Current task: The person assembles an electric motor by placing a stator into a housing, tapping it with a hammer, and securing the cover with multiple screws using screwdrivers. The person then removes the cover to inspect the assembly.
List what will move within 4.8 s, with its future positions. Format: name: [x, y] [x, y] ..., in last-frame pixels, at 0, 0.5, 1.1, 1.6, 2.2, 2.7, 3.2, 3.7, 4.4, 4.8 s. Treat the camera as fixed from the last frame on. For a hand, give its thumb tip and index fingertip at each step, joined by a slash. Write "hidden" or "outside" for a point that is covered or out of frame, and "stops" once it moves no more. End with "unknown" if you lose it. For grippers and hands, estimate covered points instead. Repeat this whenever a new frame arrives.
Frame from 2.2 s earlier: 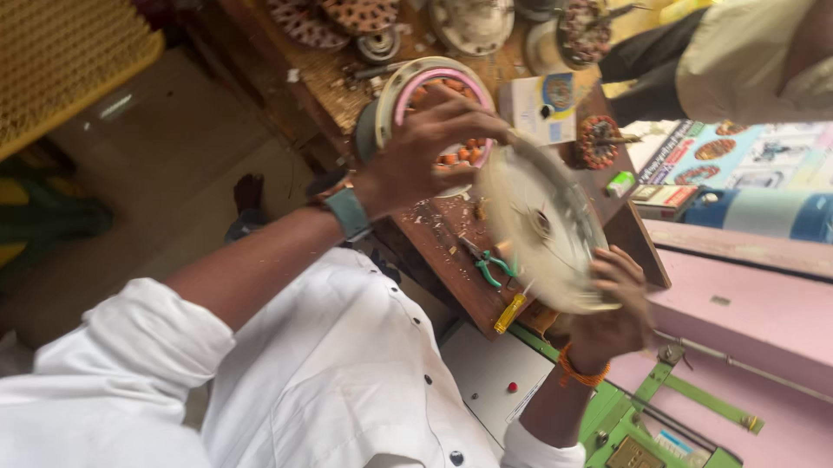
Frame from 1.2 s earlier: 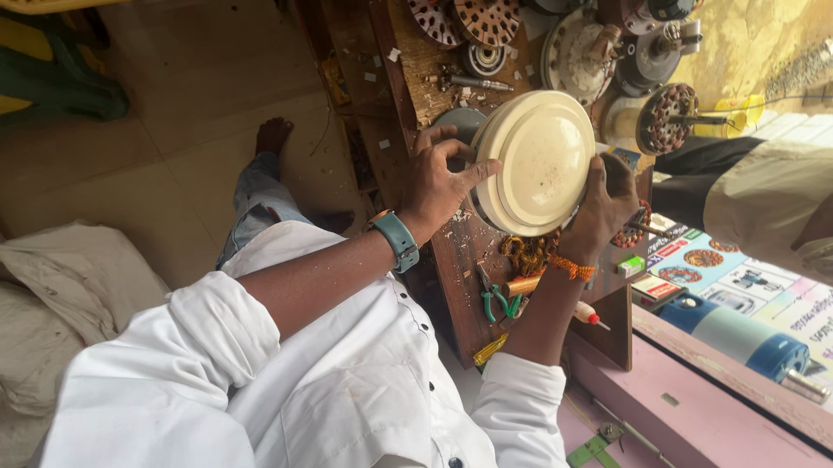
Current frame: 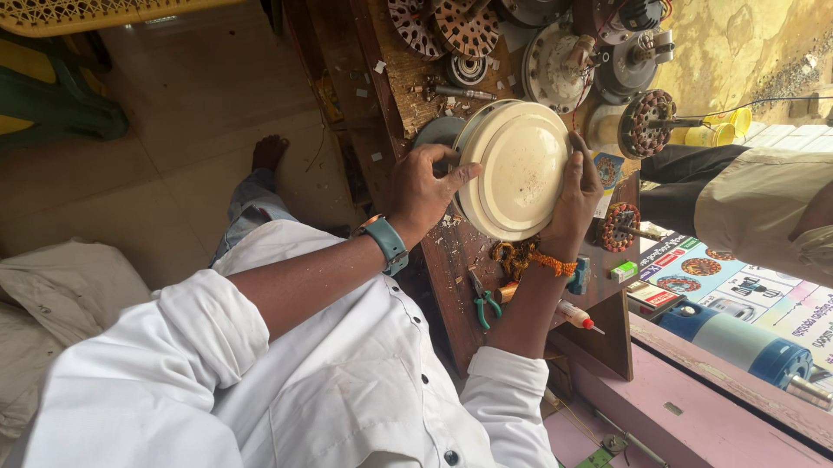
cream round motor cover: [515, 169] [517, 176] [515, 215] [507, 214] [520, 219] [524, 227] [524, 226] [521, 223] [516, 222] [513, 215]
blue-headed hammer with wooden handle: [574, 276] [574, 276] [574, 276] [574, 276] [574, 276] [574, 276] [574, 276] [574, 276] [574, 276] [587, 259]
grey metal motor stand: [439, 134] [439, 134] [448, 207] [454, 160] stops
left hand: [482, 168]/[456, 154] [485, 162]/[469, 157] [495, 175]/[479, 166] [496, 180]/[479, 170] [504, 219]/[493, 128] [505, 228]/[497, 151] [502, 227]/[496, 170] [501, 220]/[499, 179] [477, 209]/[480, 171] [474, 201]/[476, 162]
right hand: [577, 152]/[574, 133] [574, 170]/[574, 155] [559, 240]/[572, 229] [516, 185]/[551, 171] [536, 200]/[563, 182] [538, 208]/[569, 189] [537, 203]/[570, 185] [533, 199]/[567, 180] [543, 288]/[541, 300] [553, 260]/[551, 276]

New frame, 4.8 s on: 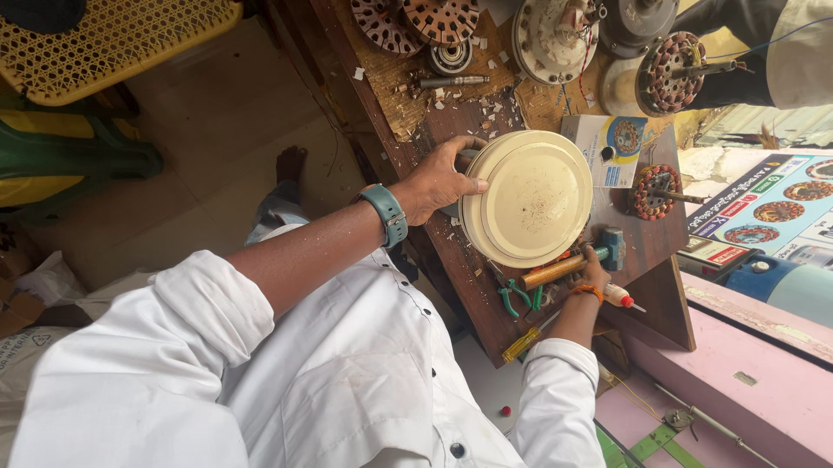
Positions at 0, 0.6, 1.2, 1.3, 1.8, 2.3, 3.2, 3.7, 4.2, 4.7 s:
cream round motor cover: [528, 198] [522, 200] [535, 207] [536, 209] [535, 209] [534, 207] [539, 206] [536, 202] [544, 208] [550, 214]
motor housing with copper-wound stator: hidden hidden [476, 192] [478, 189] [477, 190] [477, 188] [477, 190] [477, 190] [482, 198] [489, 207]
blue-headed hammer with wooden handle: [573, 264] [664, 268] [555, 216] [550, 200] [502, 187] [521, 188] [533, 199] [515, 201] [580, 288] [560, 324]
left hand: [485, 189]/[483, 147] [478, 191]/[479, 153] [494, 200]/[490, 162] [496, 203]/[493, 165] [496, 211]/[489, 162] [494, 213]/[489, 164] [495, 216]/[487, 163] [497, 214]/[487, 159] [501, 233]/[491, 166] [511, 239]/[504, 172]
right hand: [589, 232]/[590, 248] [625, 291]/[705, 273] [609, 282]/[725, 282] [610, 283]/[720, 280] [575, 274]/[656, 251] [592, 271]/[679, 251] [593, 278]/[658, 251] [565, 265]/[637, 244] [647, 301]/[706, 297] [620, 320]/[622, 306]

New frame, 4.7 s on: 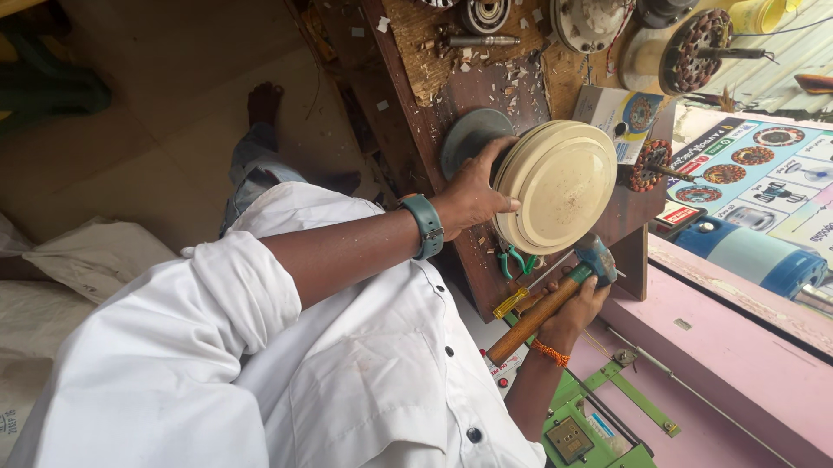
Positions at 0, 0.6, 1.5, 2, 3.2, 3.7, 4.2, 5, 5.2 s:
cream round motor cover: [557, 186] [548, 173] [548, 169] [554, 173] [588, 265] [613, 295] [525, 305] [522, 280] [523, 280]
motor housing with copper-wound stator: [497, 174] [490, 157] [488, 174] [496, 198] [557, 162] [536, 176] [506, 163] [500, 155] [497, 149]
blue-headed hammer with wooden handle: [562, 294] [547, 247] [582, 233] stops
left hand: [517, 208]/[515, 139] [510, 185]/[506, 124] [510, 153]/[500, 136] [513, 176]/[513, 146] [523, 199]/[561, 166] [517, 163]/[537, 156] [499, 152]/[502, 155] [496, 142]/[501, 140] [494, 142]/[498, 134]
right hand: [596, 279]/[599, 266] [593, 214]/[565, 206] [625, 185]/[610, 163] [599, 176]/[602, 159] [580, 319]/[610, 307] [574, 318]/[583, 319] [481, 324]/[491, 325] [477, 302]/[484, 299] [479, 299]/[487, 298]

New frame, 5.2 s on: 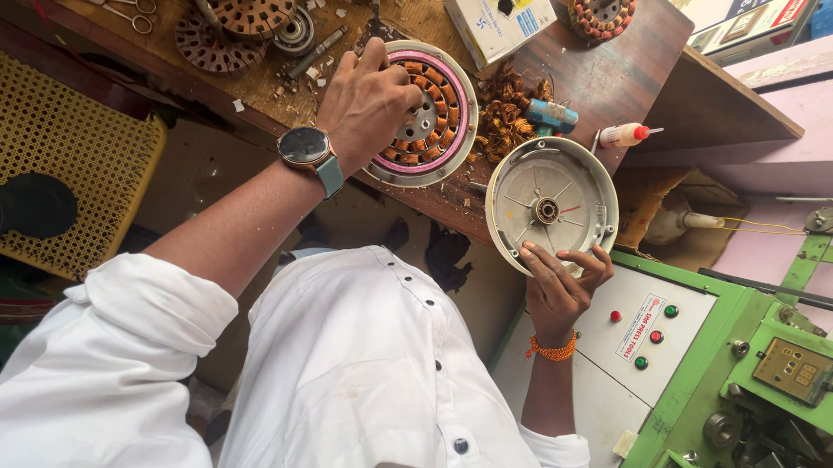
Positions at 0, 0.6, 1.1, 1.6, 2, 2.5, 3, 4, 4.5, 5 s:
cream round motor cover: [552, 209] [556, 215] [562, 227] [581, 221] [541, 216] [532, 198] [479, 118] [451, 112] stops
left hand: [410, 111]/[409, 101] [398, 95]/[413, 76] [402, 115]/[426, 89] [417, 134]/[444, 102] [446, 176]/[479, 117] [491, 185]/[488, 159] [431, 105]/[414, 108] [416, 115]/[411, 124] [424, 119]/[420, 124] [420, 111]/[414, 117]
right hand: [521, 257]/[522, 250] [526, 257]/[534, 250] [534, 263]/[542, 258] [548, 292]/[560, 289] [522, 292]/[527, 291] [583, 212]/[584, 176] [530, 101]/[547, 64] [434, 76]/[448, 30] [448, 80]/[454, 33] [446, 77]/[459, 33]

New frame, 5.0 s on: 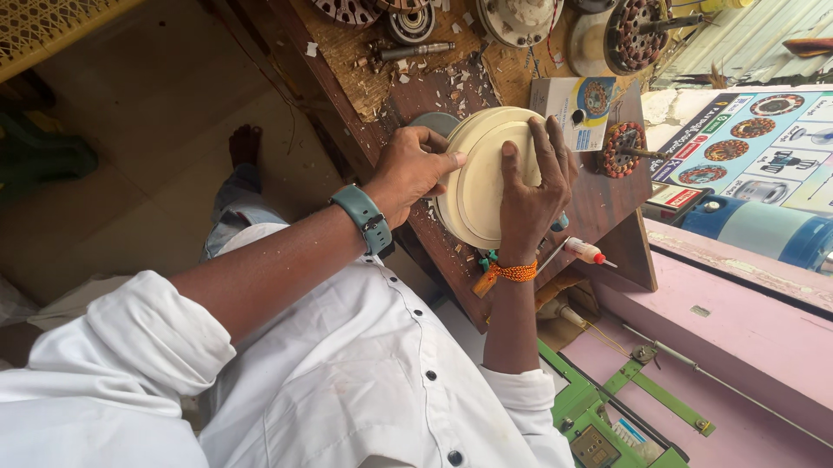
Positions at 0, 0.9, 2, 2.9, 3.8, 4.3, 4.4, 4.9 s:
cream round motor cover: [489, 177] [491, 174] [492, 168] [480, 158] [435, 153] [467, 162] [471, 162] [486, 165]
blue-headed hammer with wooden handle: [489, 279] [489, 279] [489, 279] [527, 250] [483, 284] [598, 329] [616, 339] [548, 237]
left hand: [466, 156]/[452, 153] [462, 165]/[429, 116] [450, 156]/[442, 132] [434, 143]/[424, 118] [381, 139]/[372, 111] [419, 150]/[412, 123] [424, 149]/[417, 123] [444, 154]/[437, 128]
right hand: [504, 145]/[534, 119] [503, 143]/[533, 115] [519, 254]/[515, 246] [515, 212]/[571, 208] [471, 260]/[501, 243] [583, 299]/[650, 287] [594, 299]/[674, 290] [519, 217]/[590, 186]

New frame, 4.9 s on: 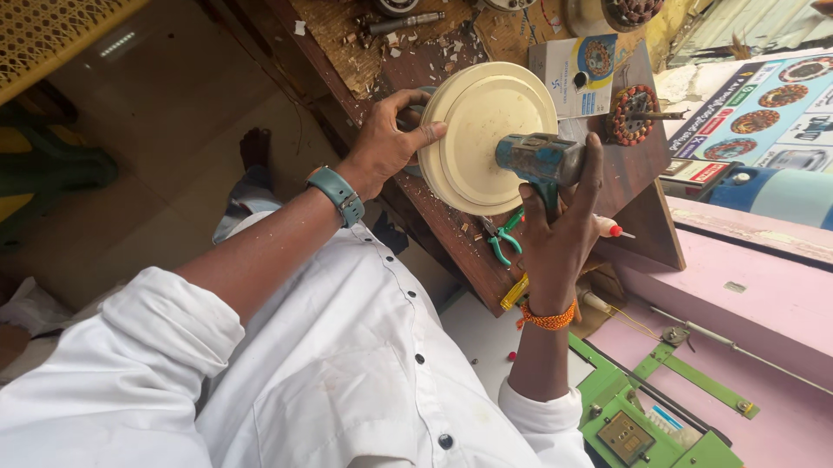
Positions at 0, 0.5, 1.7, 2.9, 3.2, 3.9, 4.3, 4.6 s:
cream round motor cover: [487, 137] [486, 144] [489, 146] [480, 129] [625, 226] hidden hidden hidden
motor housing with copper-wound stator: hidden hidden hidden hidden [635, 183] [517, 150] [507, 127] [480, 125]
blue-headed hammer with wooden handle: [544, 182] [527, 130] [556, 183] [510, 264] stops
left hand: [442, 127]/[435, 104] [441, 144]/[425, 119] [450, 145]/[430, 120] [441, 116]/[428, 89] [548, 199]/[607, 198] [499, 98]/[507, 51] [485, 69]/[477, 17] [458, 78]/[450, 41]
right hand: [524, 185]/[596, 142] [531, 189]/[604, 146] [571, 194]/[645, 175] [548, 110]/[527, 102] [603, 191]/[611, 157] [590, 156]/[606, 117] [579, 133]/[601, 99] [549, 123]/[559, 90]

